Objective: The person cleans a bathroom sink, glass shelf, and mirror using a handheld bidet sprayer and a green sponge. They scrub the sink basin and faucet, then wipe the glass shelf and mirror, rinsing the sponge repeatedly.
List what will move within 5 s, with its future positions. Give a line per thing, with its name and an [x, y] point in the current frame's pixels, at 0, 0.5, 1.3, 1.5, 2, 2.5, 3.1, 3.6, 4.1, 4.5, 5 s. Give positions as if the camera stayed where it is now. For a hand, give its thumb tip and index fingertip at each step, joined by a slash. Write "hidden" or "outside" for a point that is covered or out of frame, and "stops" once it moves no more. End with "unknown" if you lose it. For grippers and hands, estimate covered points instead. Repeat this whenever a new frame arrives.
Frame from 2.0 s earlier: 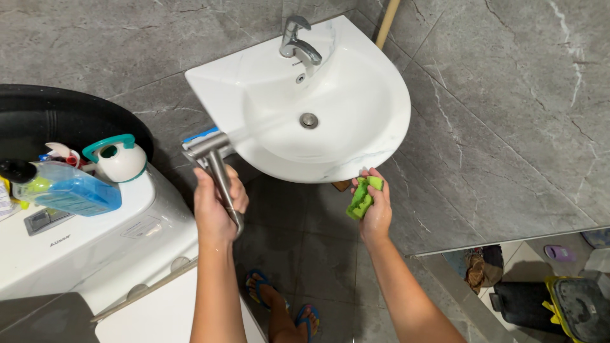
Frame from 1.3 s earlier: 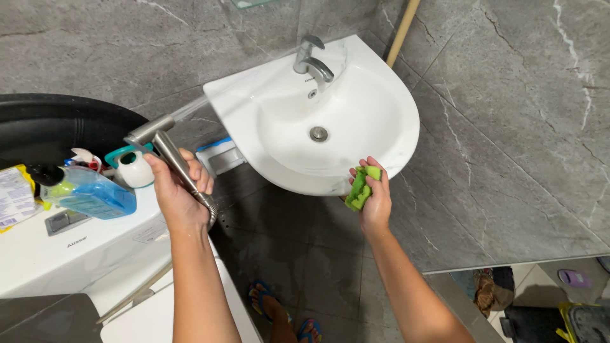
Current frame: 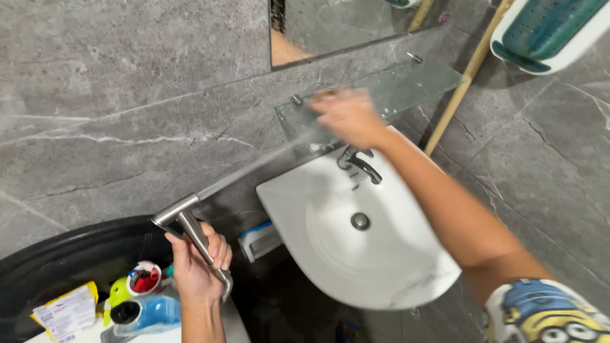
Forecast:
stainless steel bidet sprayer: [189, 224] [210, 223] [248, 207] [248, 210] [257, 203] [256, 206] [257, 201] stops
green sponge: [326, 97] [378, 88] [338, 108] [424, 65] [375, 101] [418, 103] [355, 135] [368, 121] [336, 133] [356, 125] [323, 122]
left hand: [165, 237]/[208, 235] [180, 229]/[227, 228] [228, 208]/[258, 215] [228, 212]/[258, 218] [239, 202]/[266, 210] [236, 203]/[266, 212] [238, 199]/[267, 208] [240, 198]/[267, 207] [242, 196]/[269, 206] [242, 197]/[270, 209] [237, 195]/[266, 205]
right hand: [326, 121]/[317, 102] [381, 97]/[370, 83] [366, 117]/[358, 113] [427, 69]/[423, 66] [386, 113]/[386, 109] [420, 108]/[419, 105] [386, 131]/[379, 131] [378, 127]/[373, 125] [349, 140]/[341, 132] [356, 122]/[349, 117] [350, 128]/[328, 124]

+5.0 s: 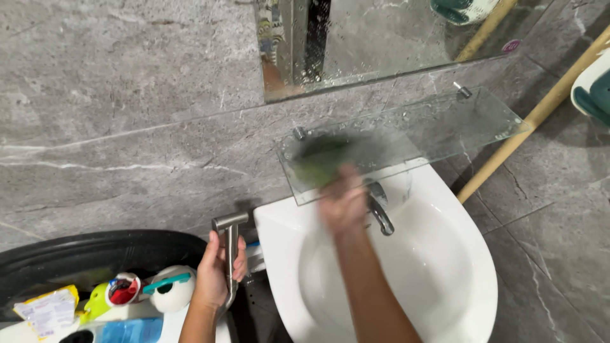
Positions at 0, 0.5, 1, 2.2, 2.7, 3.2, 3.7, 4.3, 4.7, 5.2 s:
stainless steel bidet sprayer: [232, 237] [246, 230] [243, 241] outside outside outside [172, 298] [216, 256] [214, 254] [226, 256]
green sponge: [324, 159] [331, 150] [366, 159] [311, 192] [329, 204] [327, 163] [347, 144] [314, 156] [292, 149] [408, 198]
left hand: [210, 231]/[241, 245] [253, 232]/[258, 246] [248, 242]/[254, 257] outside [13, 244]/[2, 268] outside/[41, 323] [205, 286]/[201, 296] [239, 251]/[236, 264] [240, 252]/[238, 267] [249, 254]/[245, 268]
right hand: [355, 171]/[330, 162] [412, 159]/[364, 147] [435, 171]/[383, 153] [329, 197]/[321, 188] [349, 207]/[340, 193] [349, 166]/[340, 159] [348, 155]/[348, 152] [321, 160]/[317, 150] [305, 155]/[299, 142] [409, 200]/[407, 184]

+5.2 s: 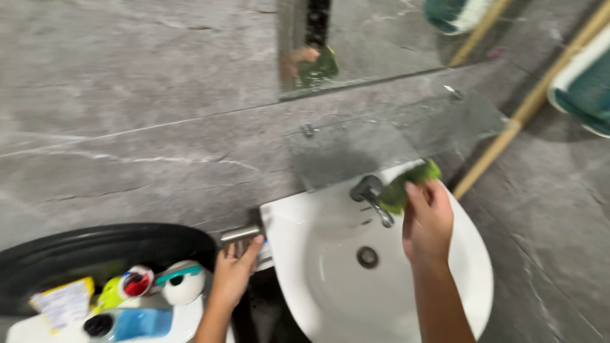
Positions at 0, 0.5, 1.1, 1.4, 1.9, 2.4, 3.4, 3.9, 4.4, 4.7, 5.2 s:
stainless steel bidet sprayer: [239, 240] [247, 240] [244, 244] [246, 244] [246, 244] [243, 246] [232, 254] [239, 246] stops
green sponge: [408, 185] [467, 131] [474, 135] [493, 138] [501, 134] [500, 130] [444, 99] [439, 109] [455, 96] [479, 91] [474, 93]
left hand: [260, 238]/[257, 251] [268, 240]/[260, 255] [267, 242]/[260, 252] [269, 244]/[264, 240] [268, 247]/[260, 238] [264, 250]/[258, 240] [256, 259]/[251, 251] [216, 235]/[252, 249] [216, 234]/[250, 248] [213, 242]/[245, 247] [215, 240]/[243, 234]
right hand: [408, 186]/[407, 172] [461, 147]/[468, 125] [492, 154]/[485, 131] [509, 161]/[503, 135] [533, 140]/[516, 124] [548, 131]/[511, 118] [439, 113]/[441, 106] [446, 108]/[444, 108] [466, 104]/[462, 100] [494, 96]/[479, 87] [480, 102]/[473, 96]

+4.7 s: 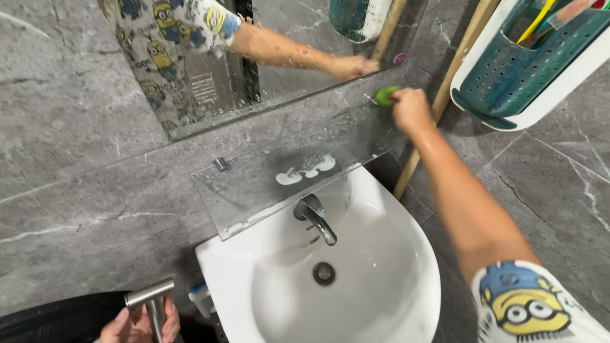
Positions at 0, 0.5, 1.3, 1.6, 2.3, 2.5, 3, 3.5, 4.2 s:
stainless steel bidet sprayer: [153, 305] [155, 310] [155, 308] [160, 305] [157, 306] [161, 302] [193, 274] [225, 262] [223, 264]
green sponge: [386, 96] [384, 98] [394, 122] [377, 133] [405, 120] [395, 122] [382, 129] [384, 138] [377, 138]
left hand: [125, 314]/[171, 305] [125, 312]/[167, 292] [123, 312]/[163, 289] [131, 304]/[172, 297] [129, 304]/[168, 301] [131, 303]/[169, 298] [203, 285]/[207, 290] [235, 270]/[236, 277] [234, 269]/[231, 283]
right hand: [399, 100]/[385, 93] [390, 106]/[384, 101] [404, 129]/[403, 121] [386, 142]/[381, 137] [412, 125]/[403, 117] [406, 129]/[394, 122] [396, 136]/[385, 132] [399, 146]/[390, 141] [390, 147]/[382, 143]

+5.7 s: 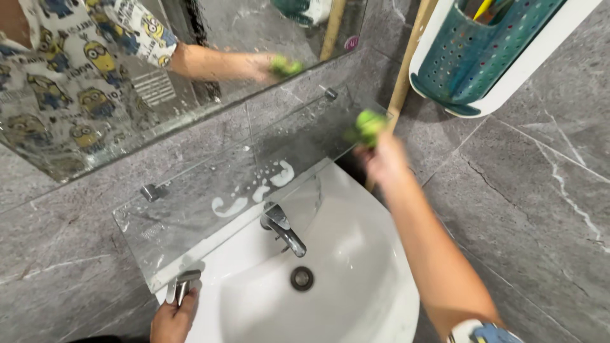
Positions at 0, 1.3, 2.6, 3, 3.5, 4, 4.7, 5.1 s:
green sponge: [368, 127] [362, 129] [357, 132] [340, 143] [335, 154] [345, 145] [351, 126] [349, 118]
right hand: [372, 122]/[368, 122] [366, 121]/[358, 126] [360, 129]/[354, 131] [346, 138]/[339, 141] [338, 149]/[332, 150] [346, 142]/[341, 144] [369, 144]/[350, 129] [369, 122]/[354, 112]

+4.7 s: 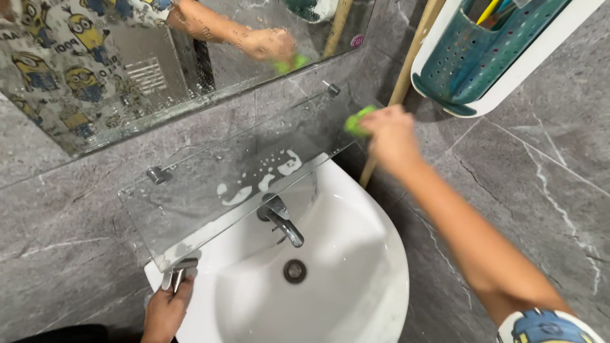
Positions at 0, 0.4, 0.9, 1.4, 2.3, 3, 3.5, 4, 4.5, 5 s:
stainless steel bidet sprayer: [178, 273] [181, 270] [181, 272] [179, 270] [177, 270] outside outside outside outside outside
green sponge: [359, 121] [357, 113] [343, 103] [335, 104] [244, 162] [275, 262] [239, 277] [184, 203] [338, 243] [313, 257]
left hand: [191, 281]/[189, 287] [193, 280]/[188, 286] [191, 280]/[189, 282] [190, 279]/[189, 278] [189, 275]/[189, 281] outside outside outside outside outside
right hand: [376, 140]/[358, 124] [377, 118]/[362, 108] [361, 122]/[343, 111] [356, 119]/[334, 108] [279, 179]/[252, 158] [284, 271]/[277, 254] [252, 292]/[245, 269] [187, 231]/[178, 192] [342, 247]/[343, 234] [319, 260]/[319, 246]

